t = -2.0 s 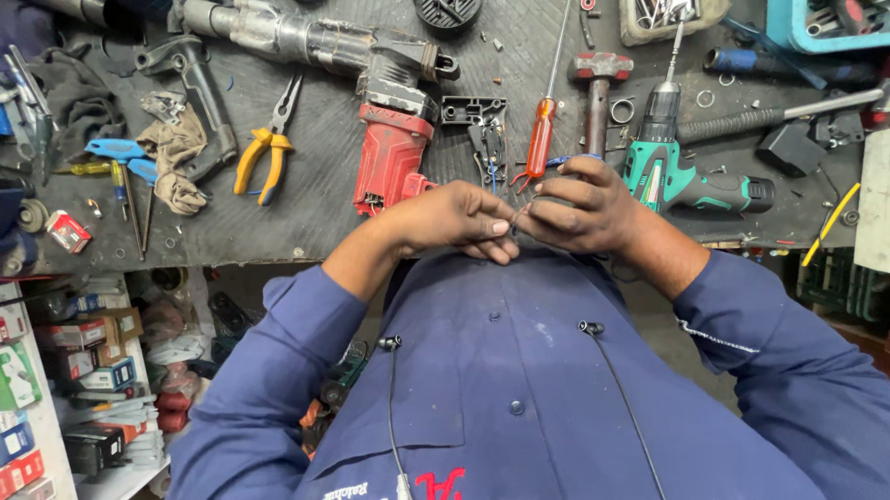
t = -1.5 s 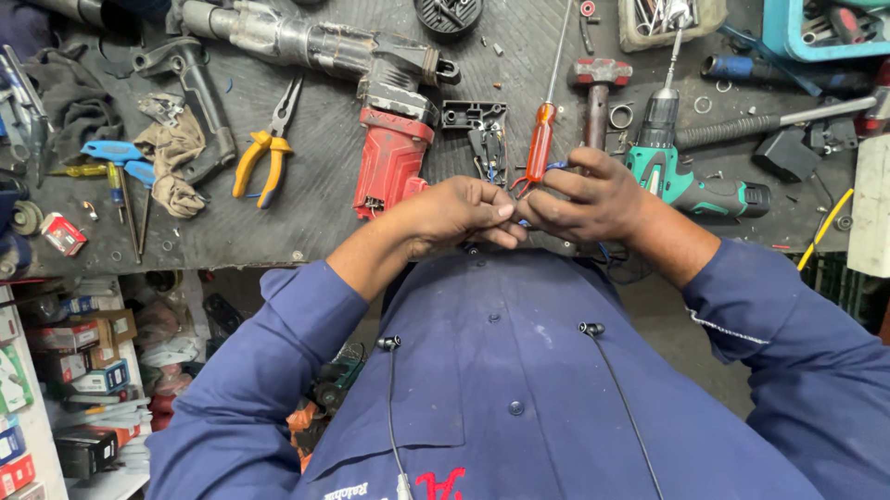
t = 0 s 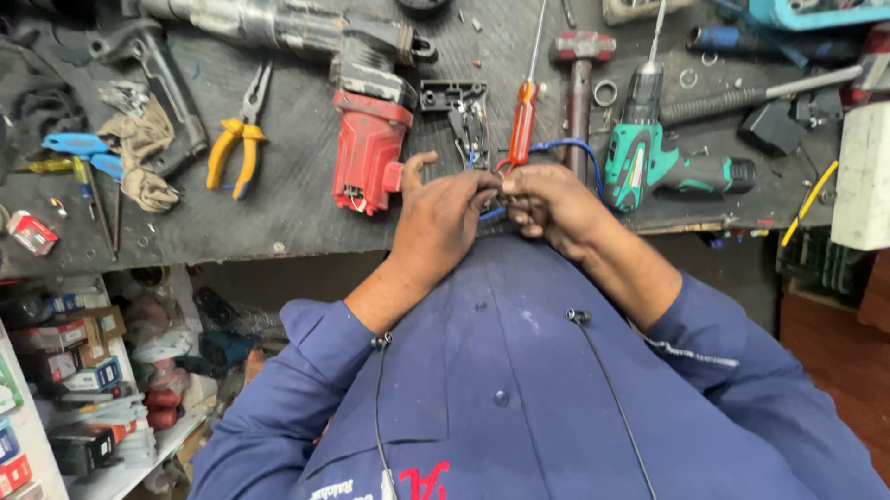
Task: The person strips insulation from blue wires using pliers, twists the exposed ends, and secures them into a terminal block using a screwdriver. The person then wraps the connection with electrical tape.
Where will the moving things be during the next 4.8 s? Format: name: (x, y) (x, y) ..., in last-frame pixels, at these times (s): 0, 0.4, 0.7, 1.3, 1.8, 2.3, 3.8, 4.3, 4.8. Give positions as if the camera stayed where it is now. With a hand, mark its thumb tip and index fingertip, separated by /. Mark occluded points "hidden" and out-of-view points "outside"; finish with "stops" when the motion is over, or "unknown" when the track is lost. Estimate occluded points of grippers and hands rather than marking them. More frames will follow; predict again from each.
right hand: (494, 203)/(491, 190) (520, 197)/(507, 188) (507, 200)/(511, 188) (522, 194)/(511, 186) (504, 190)/(511, 182) (526, 184)/(511, 175) (509, 202)/(518, 193) (523, 190)/(519, 176) (509, 203)/(513, 194)

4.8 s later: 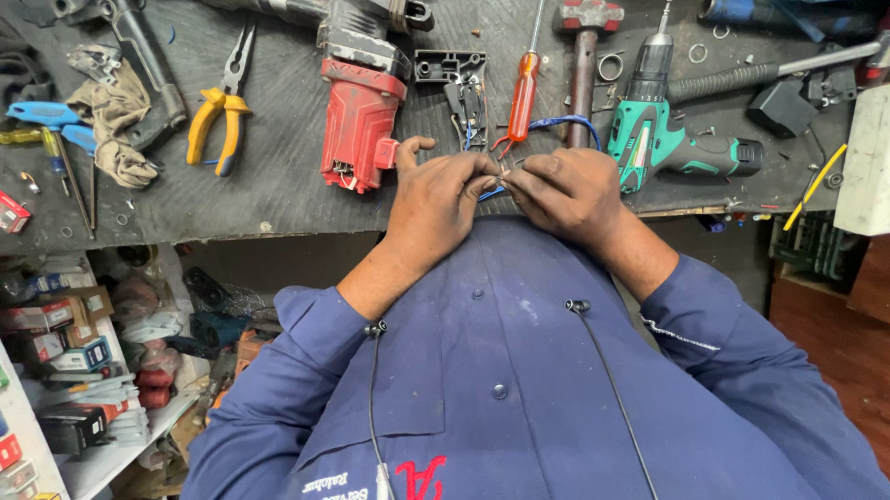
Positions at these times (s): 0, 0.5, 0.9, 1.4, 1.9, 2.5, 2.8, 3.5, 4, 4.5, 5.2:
right hand: (506, 184)/(510, 175) (505, 175)/(512, 165) (520, 180)/(513, 173) (509, 183)/(516, 173) (507, 179)/(507, 174) (505, 184)/(505, 172) (502, 176)/(506, 172) (507, 184)/(513, 173) (505, 181)/(511, 175) (524, 176)/(523, 159) (513, 190)/(506, 187)

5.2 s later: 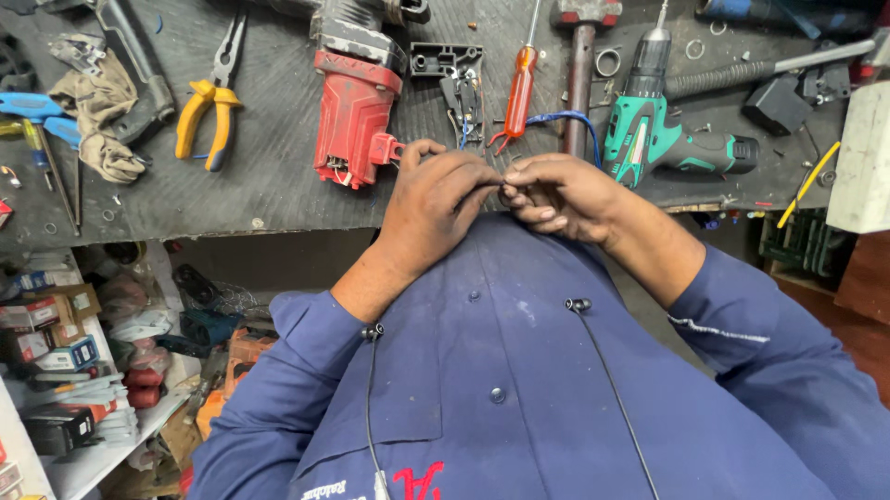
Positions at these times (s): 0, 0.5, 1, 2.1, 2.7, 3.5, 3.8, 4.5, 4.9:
thin blue wires with twisted ends: (502, 181) (504, 180) (506, 178) (502, 177) (495, 180) (454, 175) (443, 174) (459, 160) (452, 158)
left hand: (493, 190)/(491, 179) (496, 189)/(491, 178) (495, 189)/(493, 178) (490, 183)/(491, 175) (484, 186)/(482, 175) (447, 177)/(449, 160) (439, 177)/(452, 160) (460, 150)/(455, 138) (461, 153)/(456, 138)
right hand: (509, 187)/(502, 183) (524, 187)/(511, 177) (503, 198)/(503, 187) (510, 165)/(498, 177) (500, 182)/(501, 173) (454, 193)/(463, 166) (446, 180)/(448, 162) (471, 162)/(473, 155) (465, 158)/(450, 151)

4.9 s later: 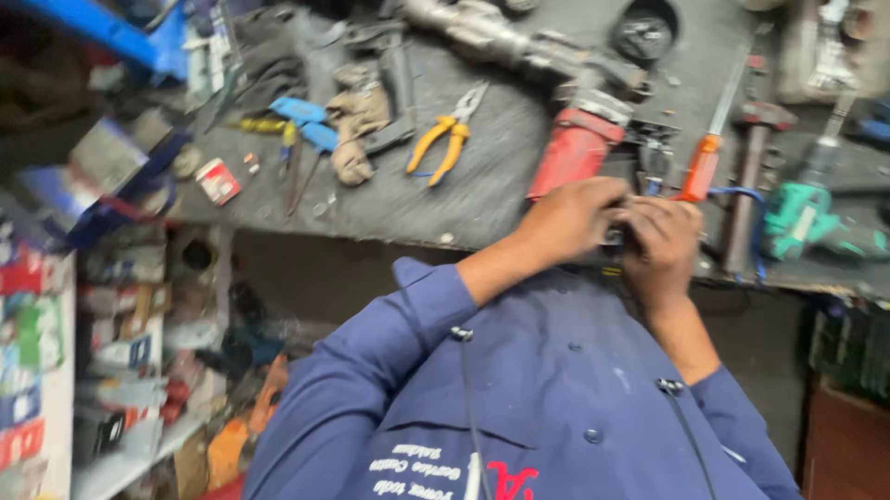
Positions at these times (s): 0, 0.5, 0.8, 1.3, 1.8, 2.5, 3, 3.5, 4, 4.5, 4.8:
thin blue wires with twisted ends: (622, 210) (625, 215) (616, 213) (624, 211) (632, 210) (661, 213) (647, 218) (671, 205) (703, 188) stops
black electrical tape roll: hidden hidden hidden hidden hidden hidden hidden (656, 229) (648, 227) (647, 233) (650, 250)
left hand: (638, 206)/(634, 193) (608, 225)/(606, 209) (594, 222)/(587, 211) (589, 222)/(593, 199) (589, 228)/(602, 207) (594, 227)/(596, 214) (590, 222)/(586, 210) (639, 228)/(657, 199) (631, 228)/(635, 200) (653, 253)/(654, 229) (644, 246)/(652, 216)
right hand: (624, 213)/(617, 205) (608, 212)/(606, 197) (606, 218)/(602, 204) (600, 222)/(603, 213) (599, 229)/(598, 216) unknown

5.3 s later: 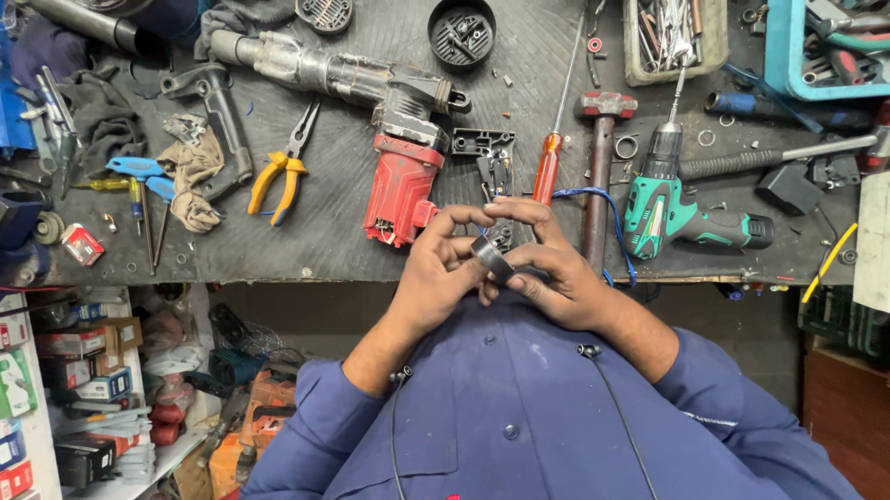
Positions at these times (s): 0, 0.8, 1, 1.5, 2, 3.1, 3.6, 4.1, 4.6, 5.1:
black electrical tape roll: (492, 260) (511, 242) (511, 242) (514, 249) (512, 240) (516, 241) (506, 244) (495, 220) (472, 232) (470, 194)
left hand: (491, 256)/(491, 229) (493, 255)/(486, 238) (493, 254)/(488, 239) (492, 257)/(486, 248) (492, 255)/(482, 235) (479, 250)/(475, 223) (485, 252)/(473, 238) (463, 235)/(471, 226) (448, 235)/(449, 233) (457, 213)/(472, 202)
right hand: (509, 287)/(499, 275) (502, 270)/(506, 252) (501, 269)/(502, 247) (497, 276)/(503, 252) (499, 270)/(508, 246) (501, 270)/(517, 251) (496, 271)/(504, 253) (491, 242)/(495, 235) (474, 263)/(485, 246) (462, 229)/(494, 209)

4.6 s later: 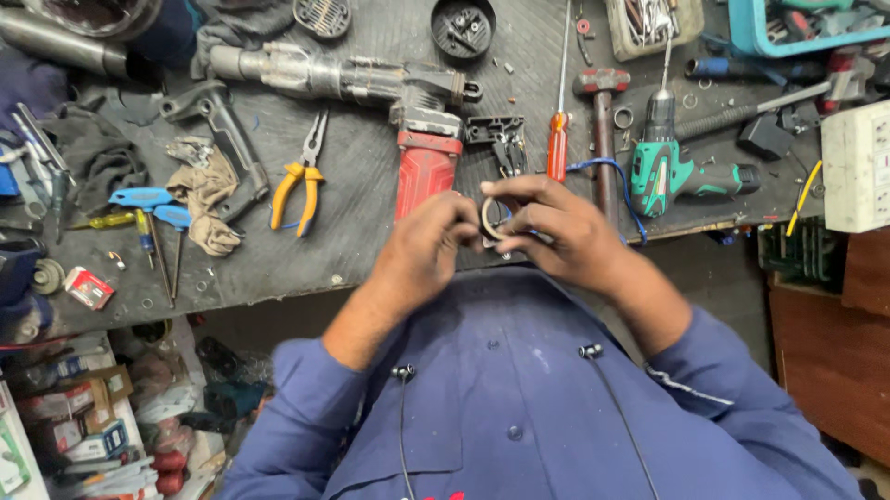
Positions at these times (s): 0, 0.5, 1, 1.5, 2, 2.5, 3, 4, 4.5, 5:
thin blue wires with twisted ends: (491, 202) (496, 199) (500, 196) (489, 197) (500, 201) (491, 195) (487, 202) (510, 203) (496, 204) (504, 214)
black electrical tape roll: (495, 218) (485, 182) (475, 172) (468, 187) (487, 203) (477, 174) (473, 211) (495, 200) (485, 182) (487, 219)
left hand: (471, 224)/(472, 222) (474, 203)/(485, 190) (484, 191)/(478, 167) (472, 211)/(471, 189) (481, 214)/(488, 197) (482, 199)/(481, 181) (473, 223)/(477, 213) (470, 221)/(497, 193) (482, 205)/(482, 189) (482, 223)/(490, 212)
right hand: (501, 247)/(511, 228) (484, 217)/(514, 193) (493, 187)/(499, 178) (477, 186)/(484, 157) (478, 189)/(480, 177) (486, 192)/(500, 175) (483, 202)/(489, 195) (482, 193)/(488, 184) (483, 200)/(500, 184) (482, 200)/(489, 198)

